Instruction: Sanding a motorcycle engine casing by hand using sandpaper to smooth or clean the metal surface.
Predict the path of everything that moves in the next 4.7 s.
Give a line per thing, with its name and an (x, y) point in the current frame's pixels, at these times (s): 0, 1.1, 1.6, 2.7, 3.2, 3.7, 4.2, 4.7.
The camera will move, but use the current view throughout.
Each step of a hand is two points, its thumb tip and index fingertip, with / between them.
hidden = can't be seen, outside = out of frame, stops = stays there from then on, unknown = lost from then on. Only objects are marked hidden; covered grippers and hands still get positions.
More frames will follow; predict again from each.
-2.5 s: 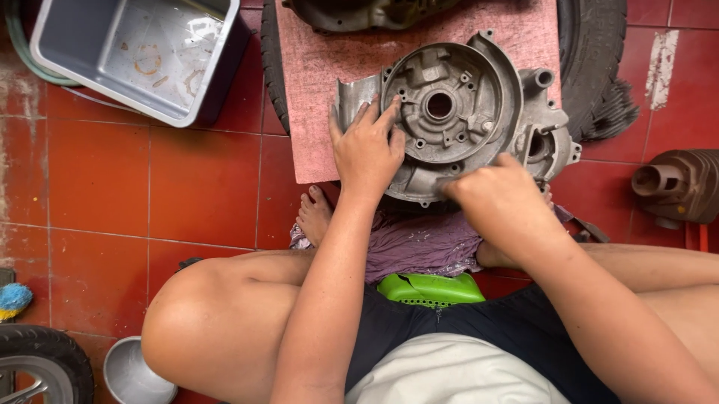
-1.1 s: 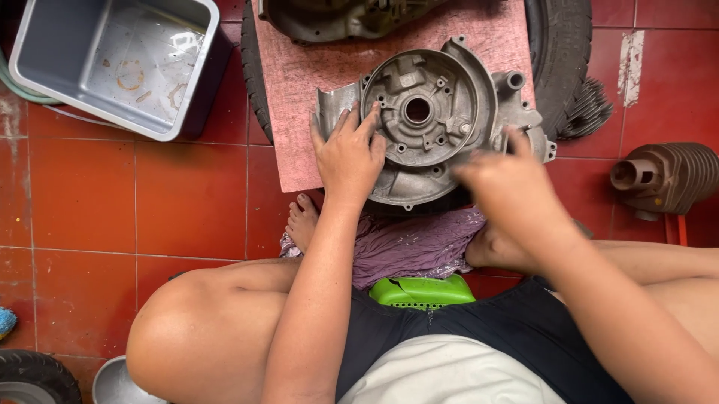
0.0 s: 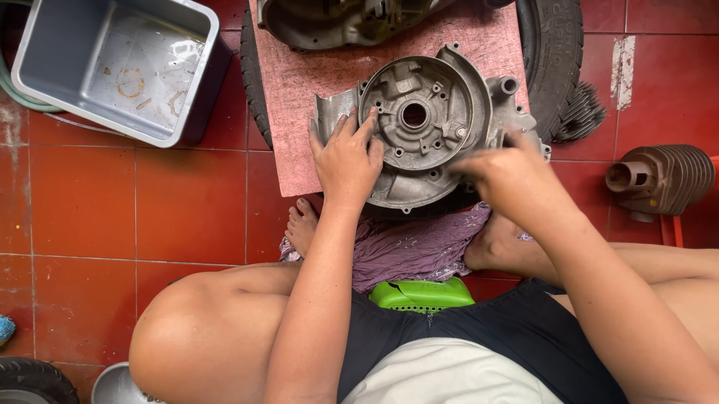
dark grey sandpaper piece: (461, 165) (435, 196) (478, 147) (469, 158) (444, 167) (503, 86) (448, 60) (468, 75)
right hand: (477, 171)/(455, 171) (455, 207)/(430, 208) (487, 165)/(465, 158) (476, 175)/(461, 167) (449, 176)/(432, 170) (506, 89)/(498, 78) (458, 67)/(446, 56) (473, 93)/(473, 87)

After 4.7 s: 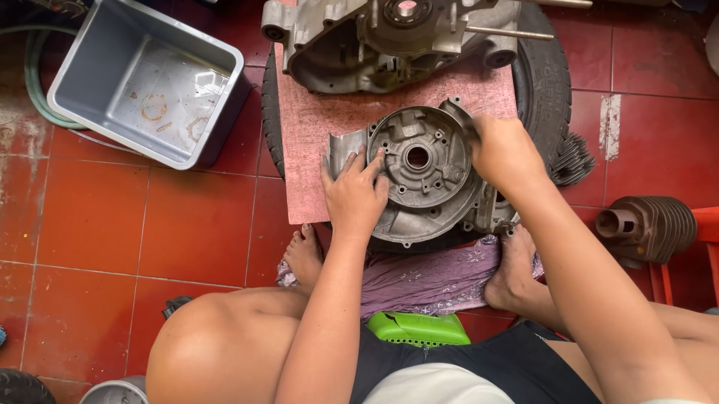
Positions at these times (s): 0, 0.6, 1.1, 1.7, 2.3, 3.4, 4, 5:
dark grey sandpaper piece: (467, 126) (470, 121) (420, 198) (435, 202) (428, 197) (456, 171) (440, 147) (437, 168)
right hand: (472, 141)/(472, 136) (475, 138)/(470, 120) (430, 214)/(421, 207) (447, 213)/(430, 212) (440, 211)/(423, 205) (472, 177)/(463, 175) (455, 158)/(443, 155) (457, 178)/(438, 175)

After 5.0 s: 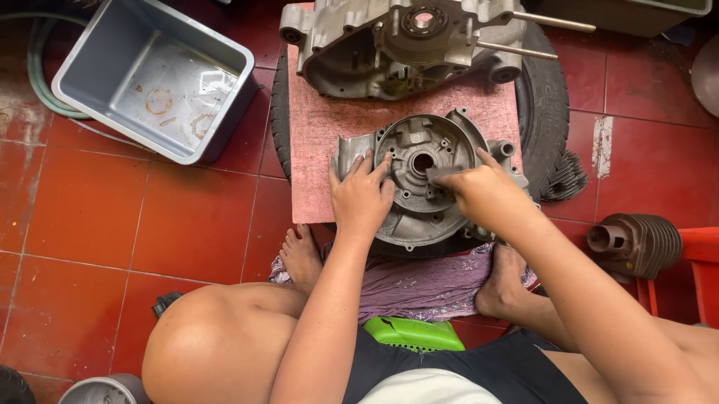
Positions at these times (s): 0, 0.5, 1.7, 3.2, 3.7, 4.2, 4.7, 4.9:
grey engine casing half with round recess: (436, 180) (437, 180) (435, 183) (399, 166) stops
dark grey sandpaper piece: (442, 176) (447, 198) (518, 179) (488, 164) (473, 164) (482, 180) (471, 170) (476, 180)
left hand: (383, 183)/(391, 158) (383, 183)/(391, 158) (453, 244)/(471, 205) (435, 191)/(419, 153) (443, 144)/(438, 110) stops
right hand: (460, 187)/(441, 183) (455, 219)/(439, 212) (523, 192)/(510, 180) (501, 175)/(485, 167) (479, 185)/(460, 163) (489, 200)/(466, 184) (479, 189)/(455, 171) (486, 198)/(464, 183)

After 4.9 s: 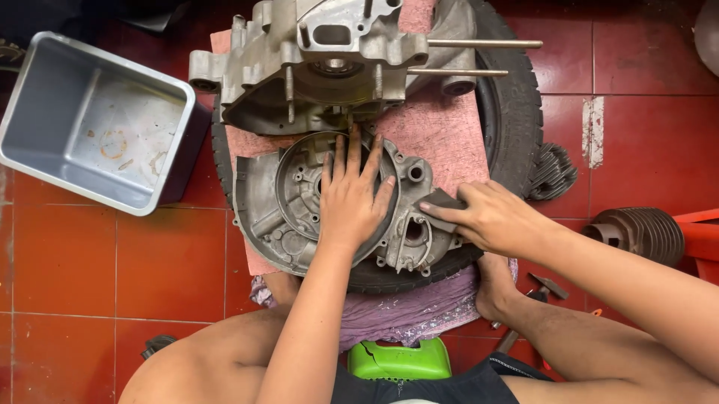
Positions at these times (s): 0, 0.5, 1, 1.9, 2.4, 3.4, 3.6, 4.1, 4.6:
dark grey sandpaper piece: (440, 208) (426, 190) (435, 206) (441, 199) (432, 196) (426, 184) (434, 197) (443, 208) (445, 199)
right hand: (453, 227)/(427, 211) (431, 211)/(410, 193) (446, 226)/(421, 209) (455, 220)/(426, 203) (445, 217)/(418, 200) (433, 208)/(412, 189) (442, 217)/(416, 198) (438, 232)/(422, 201) (437, 225)/(427, 196)

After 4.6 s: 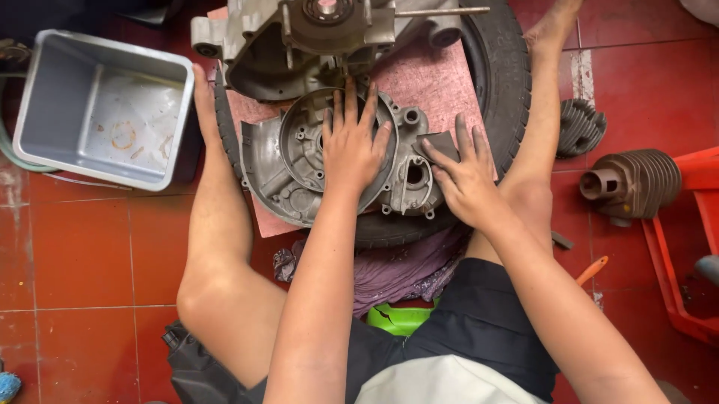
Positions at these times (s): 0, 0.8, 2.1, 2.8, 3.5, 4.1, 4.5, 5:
grey engine casing half with round recess: (349, 156) (351, 156) (349, 157) (349, 159) (348, 157) (361, 186) stops
dark grey sandpaper piece: (439, 146) (448, 150) (444, 159) (442, 153) (447, 173) (448, 194) (451, 186) (440, 177)
left hand: (389, 126)/(374, 85) (391, 126)/(375, 85) (391, 138)/(365, 119) (389, 146)/(366, 120) (388, 145)/(367, 121) (401, 174)/(384, 147) stops
right hand: (434, 171)/(422, 145) (438, 169)/(428, 142) (435, 182)/(425, 153) (434, 173)/(424, 147) (440, 196)/(432, 169) (444, 213)/(433, 189) (447, 209)/(433, 185) (437, 196)/(422, 176)

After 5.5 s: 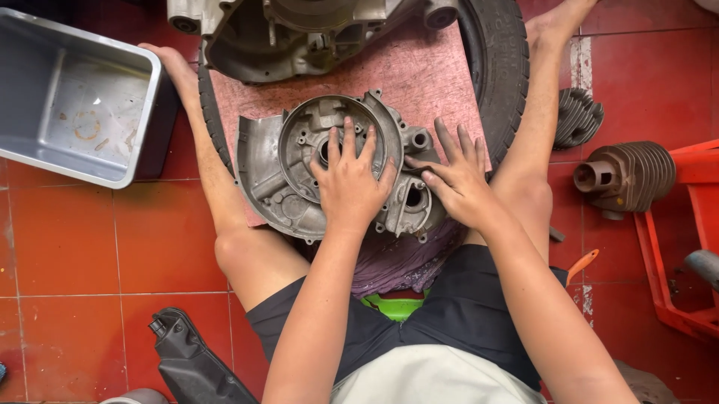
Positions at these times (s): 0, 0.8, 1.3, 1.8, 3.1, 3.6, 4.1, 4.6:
dark grey sandpaper piece: (420, 164) (448, 175) (453, 174) (445, 191) (440, 187) (445, 193) (446, 190) (441, 185)
right hand: (423, 177)/(406, 163) (439, 196)/(432, 166) (439, 193)/(436, 163) (432, 215)/(427, 183) (432, 214)/(429, 186) (438, 218)/(430, 192) (440, 205)/(431, 179) (429, 205)/(427, 180)

